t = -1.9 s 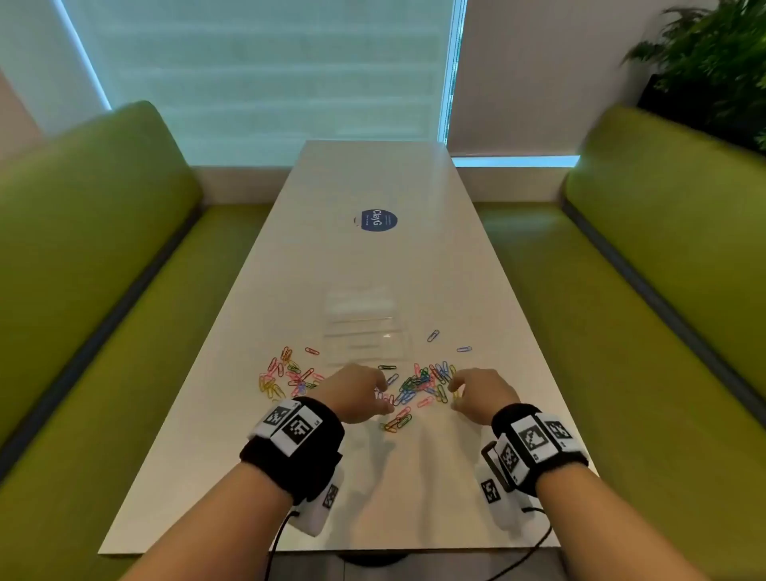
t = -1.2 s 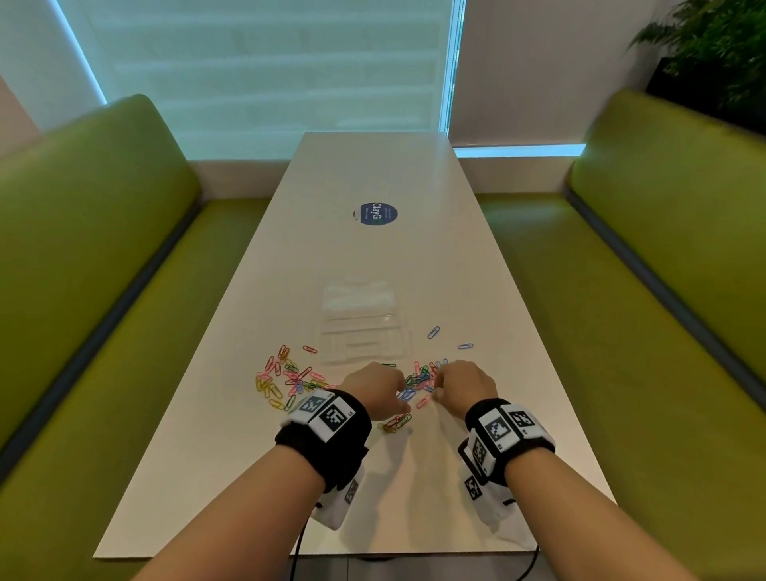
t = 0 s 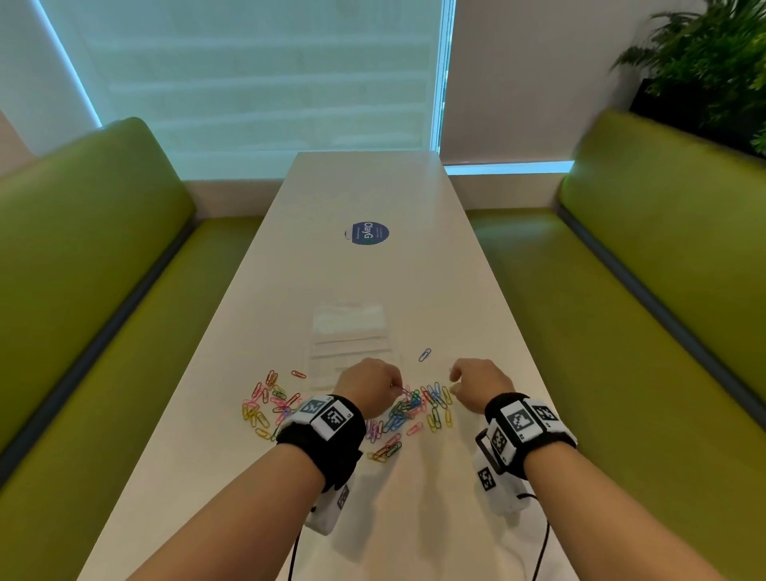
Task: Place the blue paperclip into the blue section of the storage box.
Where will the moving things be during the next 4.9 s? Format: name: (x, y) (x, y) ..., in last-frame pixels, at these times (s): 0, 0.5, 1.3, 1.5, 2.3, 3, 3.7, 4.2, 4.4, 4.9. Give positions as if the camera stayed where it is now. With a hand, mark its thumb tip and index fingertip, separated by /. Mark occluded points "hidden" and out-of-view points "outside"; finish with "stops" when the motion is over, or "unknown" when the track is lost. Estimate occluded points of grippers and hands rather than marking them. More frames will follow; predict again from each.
blue paperclip: (405, 391) (378, 357) (375, 371) (375, 371) (375, 371) hidden hidden hidden hidden hidden
blue paperclip: (455, 369) (454, 368) (442, 367) (407, 358) (378, 375) hidden hidden hidden hidden hidden
blue paperclip: hidden (359, 413) (359, 413) (359, 413) (359, 413) (365, 404) (375, 380) (382, 364) stops
left hand: (397, 380)/(400, 383) (369, 345)/(368, 351) (364, 345)/(363, 351) (350, 351)/(350, 357) (351, 386)/(352, 382) (355, 394)/(357, 395) (369, 343)/(371, 345) (364, 340)/(366, 342) (365, 342)/(366, 345) (362, 346)/(362, 347)
right hand: (454, 379)/(450, 373) (466, 361)/(457, 357) (444, 365)/(450, 371) (412, 354)/(410, 358) (405, 364)/(405, 366) (427, 389)/(426, 390) (422, 381)/(420, 384) (446, 347)/(434, 338) (437, 347)/(425, 343) (426, 359)/(435, 368)

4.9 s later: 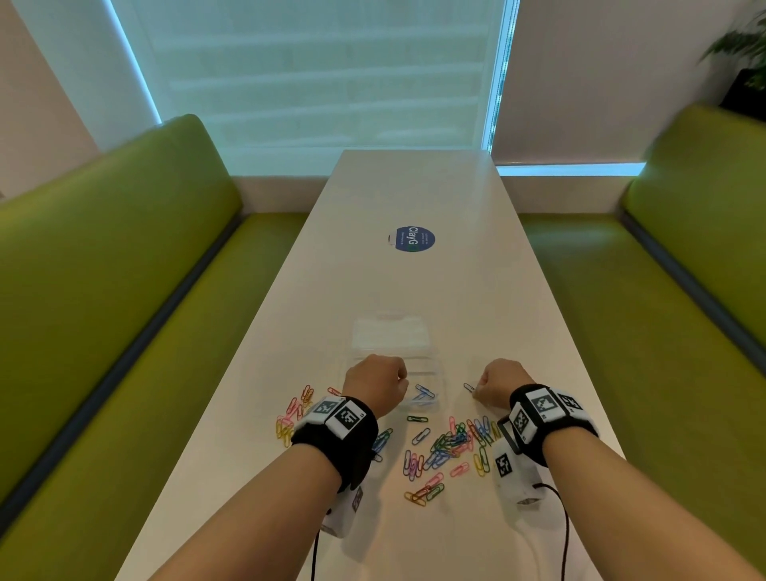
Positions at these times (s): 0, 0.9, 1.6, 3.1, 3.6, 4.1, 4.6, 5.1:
blue paperclip: (470, 388) (426, 390) hidden hidden hidden hidden hidden hidden
blue paperclip: (420, 436) (425, 433) (421, 382) hidden hidden hidden hidden hidden
blue paperclip: hidden hidden hidden hidden (444, 467) (442, 468) (403, 434) (409, 403)
left hand: (404, 370)/(404, 370) (417, 425)/(411, 421) (411, 373)/(412, 371) (430, 452)/(429, 444) (435, 456)/(433, 452) (433, 466)/(429, 465) (393, 434)/(393, 431) (400, 398)/(403, 394)
right hand: (474, 388)/(484, 400) (446, 381)/(444, 385) (462, 427)/(458, 426) (463, 462)/(460, 457) (456, 459)/(454, 460) (461, 438)/(459, 441) (440, 381)/(432, 378) (484, 401)/(474, 394)

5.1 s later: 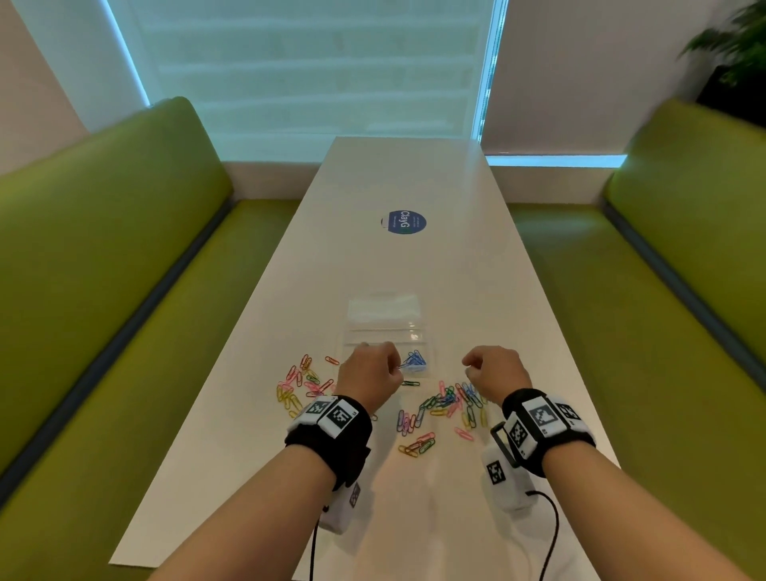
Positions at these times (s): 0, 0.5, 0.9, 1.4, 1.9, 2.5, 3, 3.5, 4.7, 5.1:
blue paperclip: hidden hidden (472, 385) (469, 387) (490, 364) (494, 368) (446, 352) (420, 354) hidden hidden
blue paperclip: hidden hidden hidden hidden hidden hidden (414, 354) (390, 351) hidden hidden
left hand: (395, 361)/(398, 358) (410, 336)/(413, 330) (427, 351)/(428, 346) (453, 375)/(453, 369) (463, 379)/(469, 373) (462, 391)/(462, 387) (410, 348)/(409, 355) (381, 343)/(382, 350) (399, 379)/(399, 380) (410, 394)/(409, 392)
right hand: (472, 365)/(462, 360) (485, 386)/(482, 383) (471, 378)/(479, 382) (467, 387)/(483, 393) (491, 366)/(496, 373) (498, 370)/(501, 376) (457, 350)/(449, 352) (439, 346)/(432, 344) (449, 403)/(443, 401) (455, 410)/(453, 410)

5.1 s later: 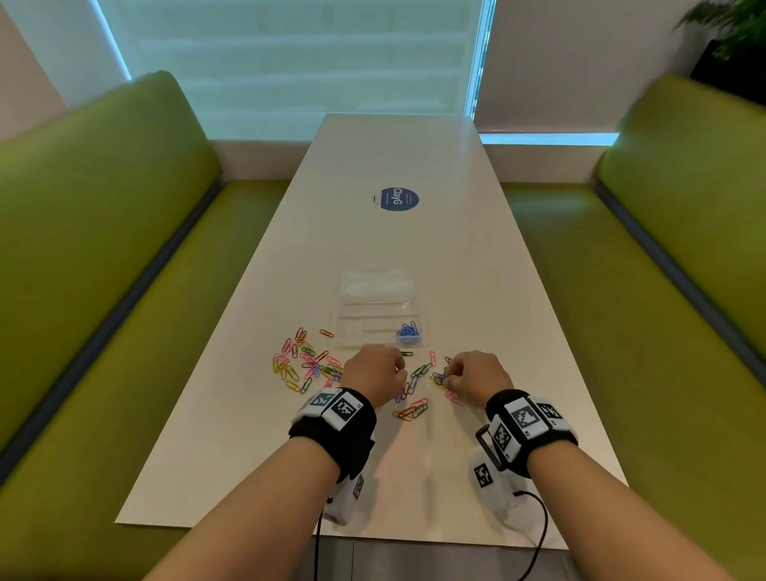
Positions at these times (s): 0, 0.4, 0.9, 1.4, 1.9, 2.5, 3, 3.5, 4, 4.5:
blue paperclip: hidden hidden hidden hidden (413, 385) (415, 381) (416, 372) (412, 321) hidden hidden
left hand: (403, 363)/(402, 361) (426, 366)/(427, 354) (426, 365)/(432, 357) (430, 364)/(432, 358) (400, 317)/(400, 321) (384, 330)/(383, 329) (387, 335)/(383, 334) (374, 342)/(370, 337) (371, 369)/(368, 368) (370, 364)/(369, 366)
right hand: (447, 377)/(445, 378) (449, 371)/(446, 372) (449, 379)/(451, 380) (444, 376)/(448, 378) (444, 358)/(449, 357) (411, 379)/(403, 374) (415, 385)/(419, 388) (416, 319)/(412, 318) (418, 330)/(413, 329) (396, 370)/(394, 361)

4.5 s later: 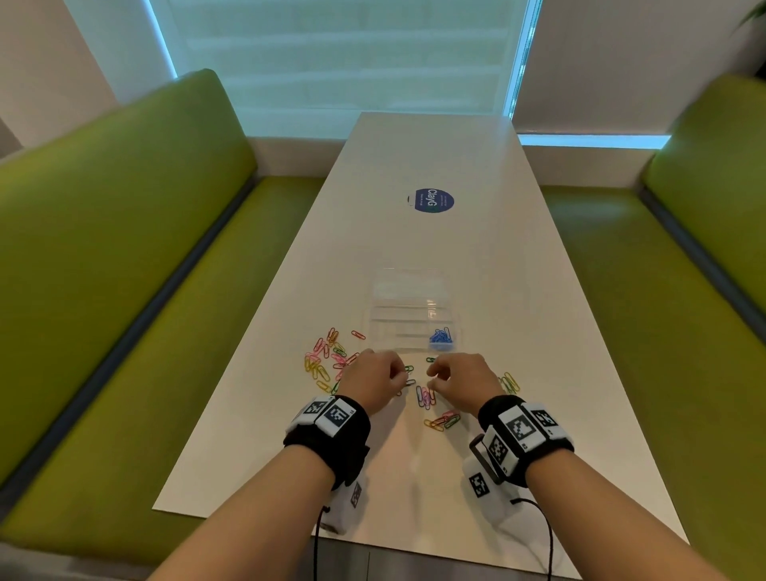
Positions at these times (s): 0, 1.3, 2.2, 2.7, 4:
blue paperclip: hidden hidden (416, 364) (448, 331) hidden
left hand: (402, 370)/(401, 372) (400, 373)/(398, 369) (409, 365)/(412, 360) (435, 320)/(441, 324) (416, 392)/(431, 390)
right hand: (428, 378)/(426, 368) (418, 378)/(419, 376) (468, 330)/(461, 327) (486, 347)/(477, 346) (451, 413)/(434, 403)

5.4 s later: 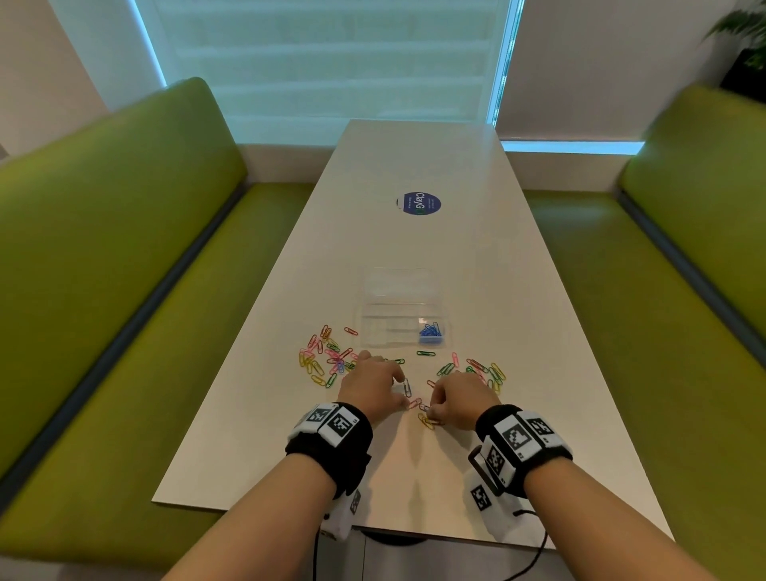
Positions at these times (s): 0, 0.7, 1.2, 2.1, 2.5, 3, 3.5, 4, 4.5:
blue paperclip: (425, 409) (437, 323) (436, 324) hidden hidden hidden hidden hidden hidden
left hand: (409, 397)/(401, 374) (412, 392)/(404, 372) (411, 390)/(404, 373) (367, 341)/(366, 334) (348, 357)/(354, 354) (369, 375)/(373, 369) (372, 379)/(377, 369) (396, 381)/(390, 375) (375, 370)/(376, 368)
right hand: (426, 407)/(430, 408) (450, 319)/(440, 319) (446, 321)/(434, 318) (438, 319)/(431, 319) (389, 359)/(379, 356) (406, 380)/(373, 371) (417, 381)/(389, 376) (406, 385)/(411, 387) (410, 392)/(415, 394)

